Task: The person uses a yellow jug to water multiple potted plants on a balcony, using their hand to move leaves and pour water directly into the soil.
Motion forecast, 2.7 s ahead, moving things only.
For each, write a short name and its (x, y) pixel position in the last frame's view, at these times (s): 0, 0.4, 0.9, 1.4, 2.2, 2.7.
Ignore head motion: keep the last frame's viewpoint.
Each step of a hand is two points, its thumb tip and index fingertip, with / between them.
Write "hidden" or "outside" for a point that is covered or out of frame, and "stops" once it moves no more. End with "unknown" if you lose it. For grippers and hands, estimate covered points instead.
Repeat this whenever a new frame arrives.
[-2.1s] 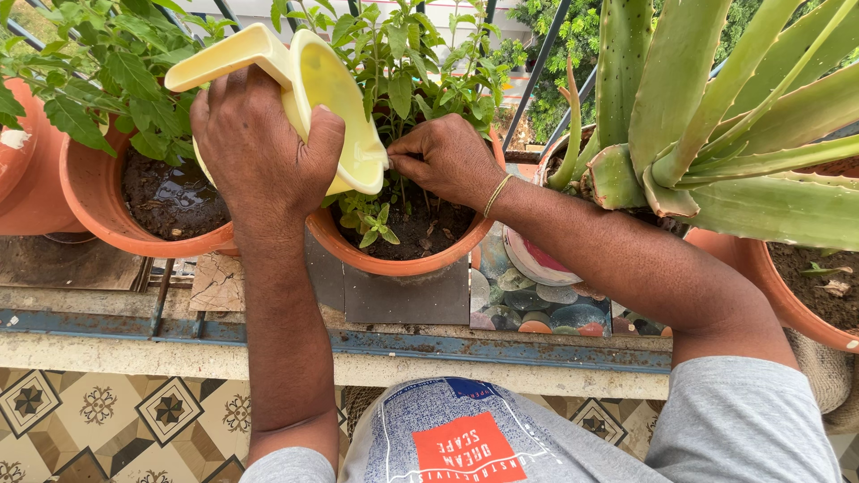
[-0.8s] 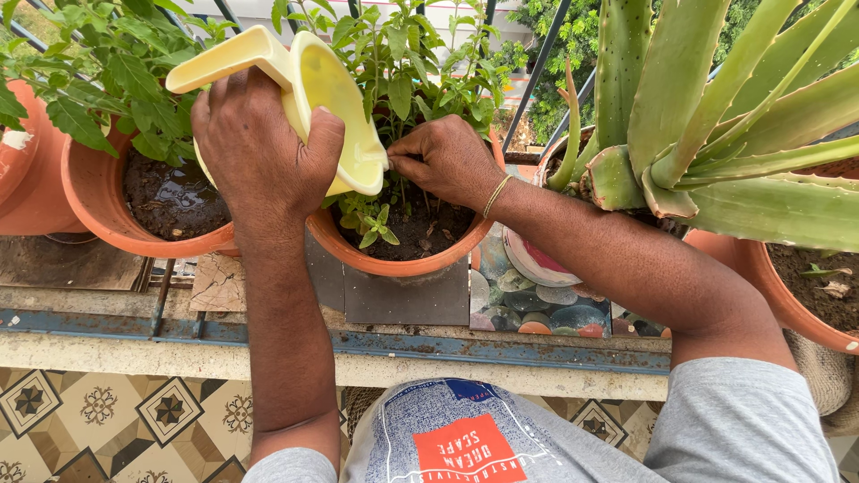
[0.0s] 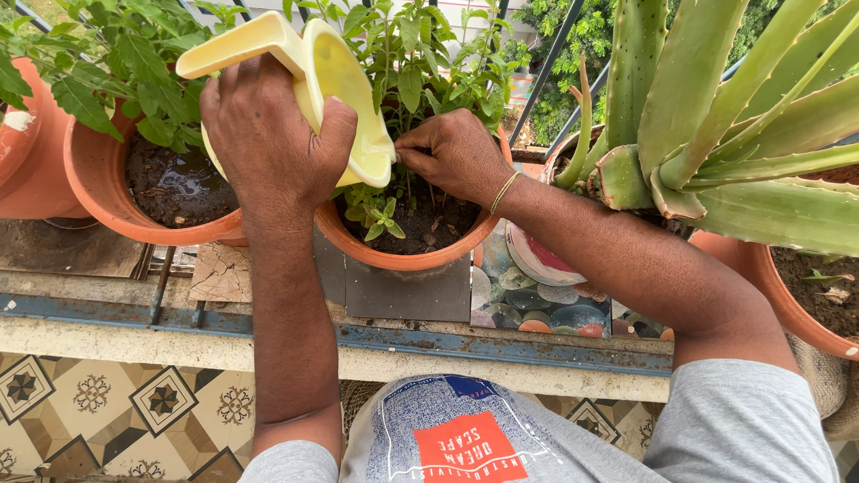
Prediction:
left hand: (330, 107)/(297, 63) (331, 109)/(297, 63) (333, 110)/(298, 64) (334, 109)/(299, 60) (346, 107)/(298, 54) (374, 145)/(252, 61)
right hand: (395, 157)/(397, 148) (395, 159)/(397, 150) (397, 159)/(398, 150) (404, 162)/(397, 152) (392, 139)/(386, 140) (407, 136)/(400, 140)

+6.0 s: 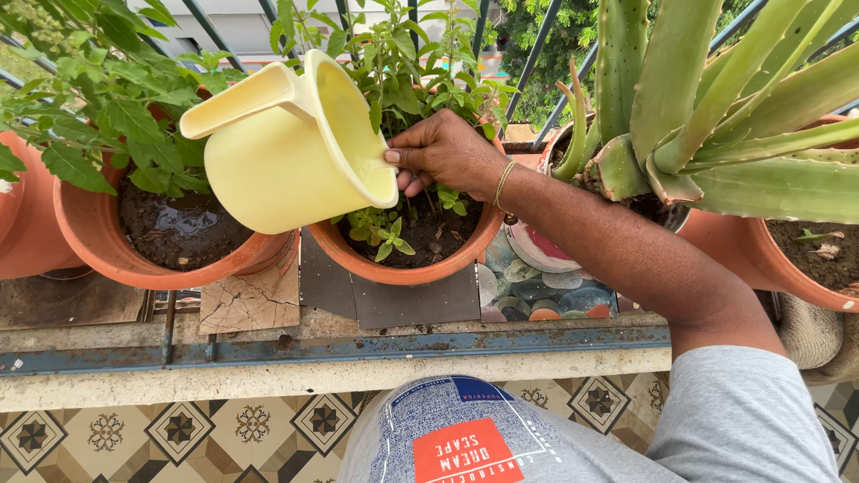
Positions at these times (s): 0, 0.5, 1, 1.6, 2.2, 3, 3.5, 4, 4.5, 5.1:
yellow plastic jug: (298, 145) (296, 147) (295, 143) (290, 124) (291, 126) (302, 120) (303, 118) (298, 119) (294, 121) (294, 126)

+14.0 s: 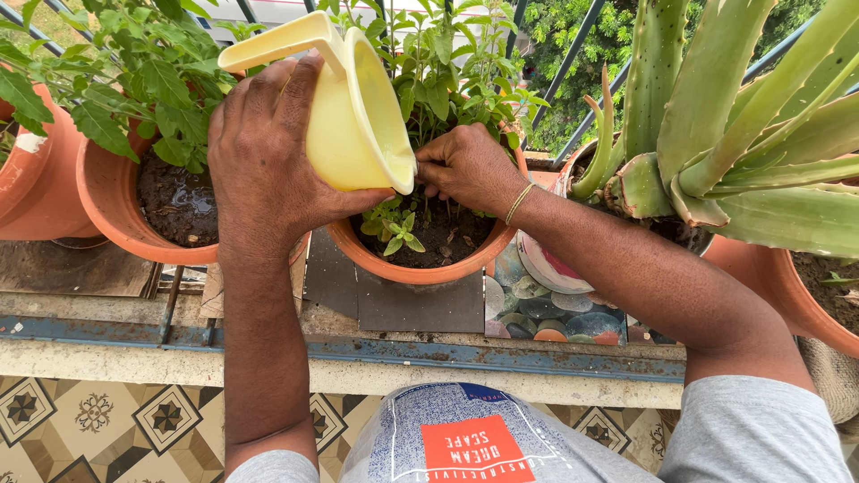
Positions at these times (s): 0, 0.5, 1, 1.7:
yellow plastic jug: (331, 109) (336, 120) (337, 127) (335, 115)

